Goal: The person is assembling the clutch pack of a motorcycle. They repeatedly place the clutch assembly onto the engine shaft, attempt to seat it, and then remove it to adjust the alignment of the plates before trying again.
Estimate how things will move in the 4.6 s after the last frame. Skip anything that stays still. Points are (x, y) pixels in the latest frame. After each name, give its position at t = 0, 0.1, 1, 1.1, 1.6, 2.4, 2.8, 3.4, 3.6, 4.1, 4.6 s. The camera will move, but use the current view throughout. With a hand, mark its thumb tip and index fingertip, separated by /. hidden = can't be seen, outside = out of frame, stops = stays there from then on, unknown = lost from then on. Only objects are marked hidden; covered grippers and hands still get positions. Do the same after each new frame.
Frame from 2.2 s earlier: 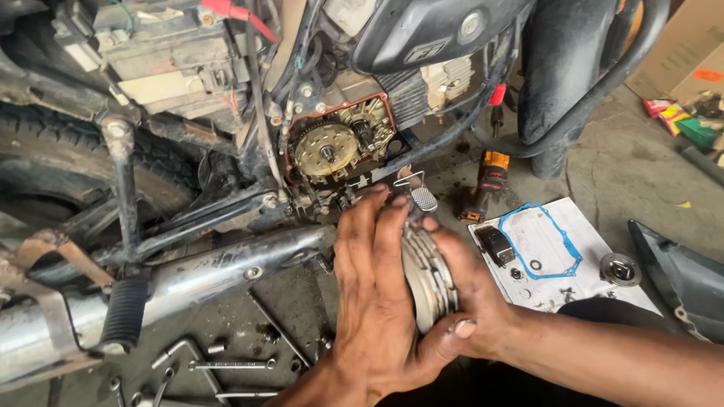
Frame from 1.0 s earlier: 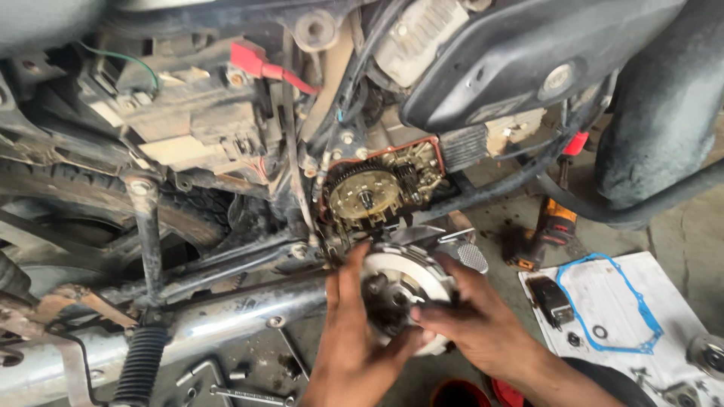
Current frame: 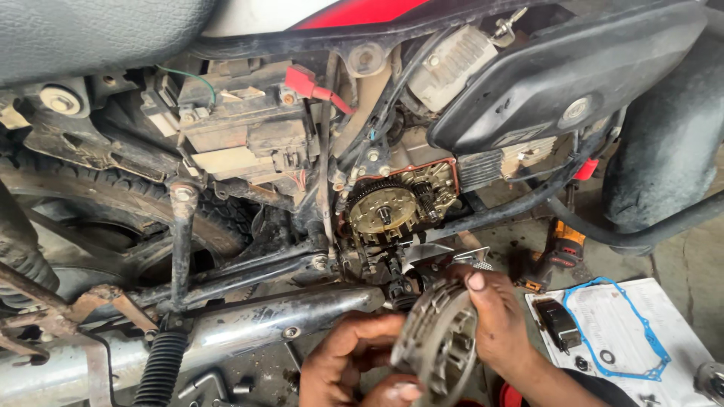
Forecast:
silver round clutch pack: (439, 343) (448, 357) (453, 395) (456, 395) (458, 397) (441, 375) (450, 356) (452, 356) (449, 356) (439, 331) (434, 347)
left hand: (416, 382)/(400, 324) (413, 388)/(404, 317) (410, 393)/(416, 345) (408, 381)/(415, 349) (422, 376)/(417, 348) (410, 383)/(403, 353) (416, 353)/(415, 325) (419, 366)/(411, 332) (417, 360)/(411, 336) (431, 368)/(406, 300) (405, 368)/(390, 312)
right hand: (476, 277)/(450, 296) (466, 283)/(439, 295) (445, 335)/(432, 345) (443, 335)/(431, 348) (443, 330)/(429, 346) (435, 300)/(428, 314) (450, 290)/(443, 311) (456, 292)/(434, 305) (451, 289)/(442, 309) (472, 281)/(449, 279) (453, 302)/(443, 315)

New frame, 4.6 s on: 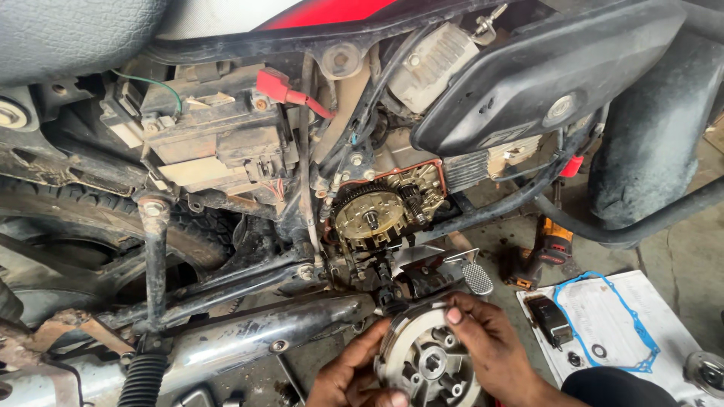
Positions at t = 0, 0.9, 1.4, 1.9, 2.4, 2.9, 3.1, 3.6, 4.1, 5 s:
silver round clutch pack: (430, 361) (451, 393) (456, 402) (450, 406) (449, 406) (466, 406) outside outside outside outside
left hand: (401, 387)/(383, 325) outside/(421, 377) (417, 392)/(406, 382) (388, 375)/(381, 379) (388, 377)/(383, 382) outside/(408, 405) outside/(414, 393) outside outside outside
right hand: (448, 312)/(438, 326) (466, 351)/(432, 359) (454, 358)/(425, 345) (444, 347)/(418, 326) (447, 354)/(427, 322) (486, 395)/(469, 342) outside/(460, 341) outside/(438, 353) outside/(421, 346) outside/(428, 341)

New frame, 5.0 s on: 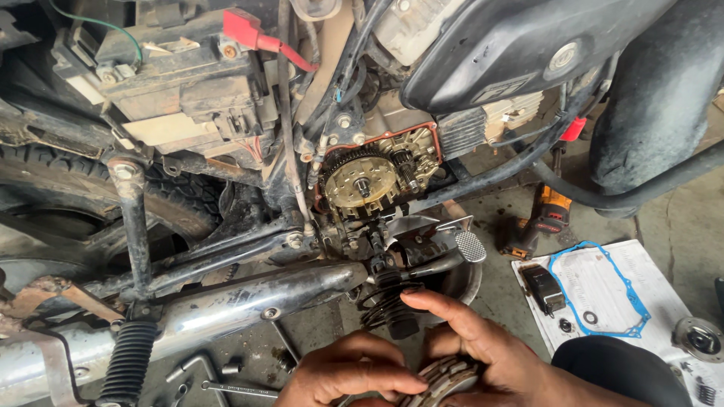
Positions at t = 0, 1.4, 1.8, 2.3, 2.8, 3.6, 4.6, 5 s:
silver round clutch pack: (443, 386) (463, 374) (496, 390) (383, 358) (387, 392) (410, 313) (365, 197) (388, 226)
left hand: outside/(411, 385) (435, 387)/(426, 340) (441, 392)/(447, 373) (360, 353)/(362, 326) (367, 387)/(363, 343) (375, 327)/(377, 311) (342, 222)/(347, 221) (366, 248)/(370, 242)
right hand: (440, 404)/(412, 296) (548, 326)/(483, 305) (533, 298)/(490, 310) (421, 352)/(396, 321) (421, 381)/(404, 361) (442, 309)/(432, 292) (390, 212)/(385, 203) (421, 234)/(408, 224)

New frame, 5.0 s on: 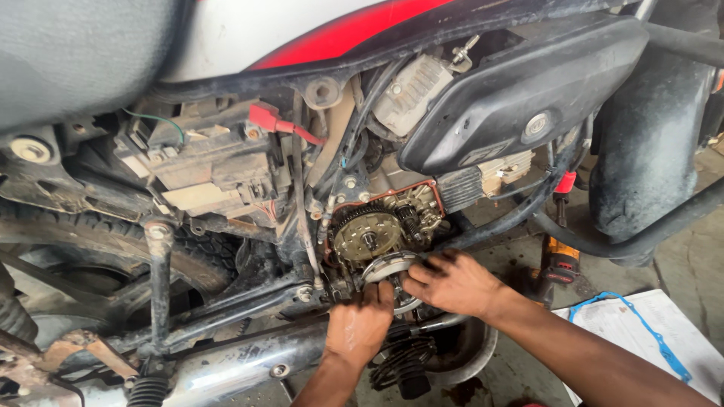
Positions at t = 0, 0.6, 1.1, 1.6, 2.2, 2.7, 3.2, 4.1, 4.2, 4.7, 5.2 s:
silver round clutch pack: (394, 279) (369, 253) stops
left hand: (373, 302)/(377, 296) (351, 276)/(354, 273) stops
right hand: (428, 287)/(413, 278) (394, 265)/(386, 256) (390, 263)/(382, 256) (395, 260)/(386, 255) (396, 257)/(384, 254) (393, 260)/(382, 257) (391, 259)/(376, 255) (388, 259)/(377, 255) (388, 258)/(376, 255) (381, 259)/(374, 254) (383, 259)/(384, 258)

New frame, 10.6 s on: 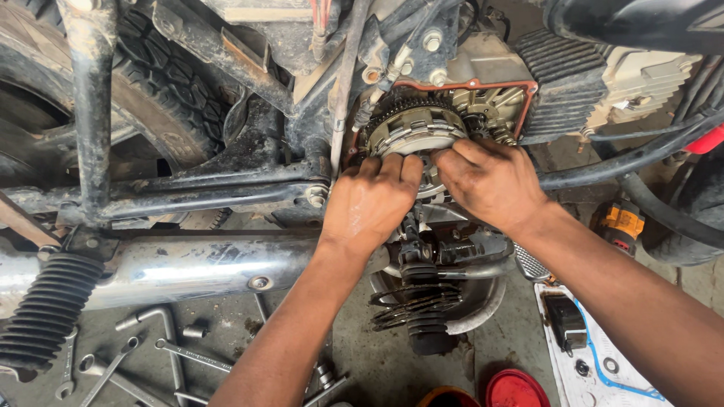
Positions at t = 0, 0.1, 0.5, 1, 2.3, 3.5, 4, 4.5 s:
right hand: (445, 168)/(443, 163) (445, 169)/(444, 165) (444, 168)/(450, 172) (444, 171)/(453, 175) (449, 172)/(458, 178) stops

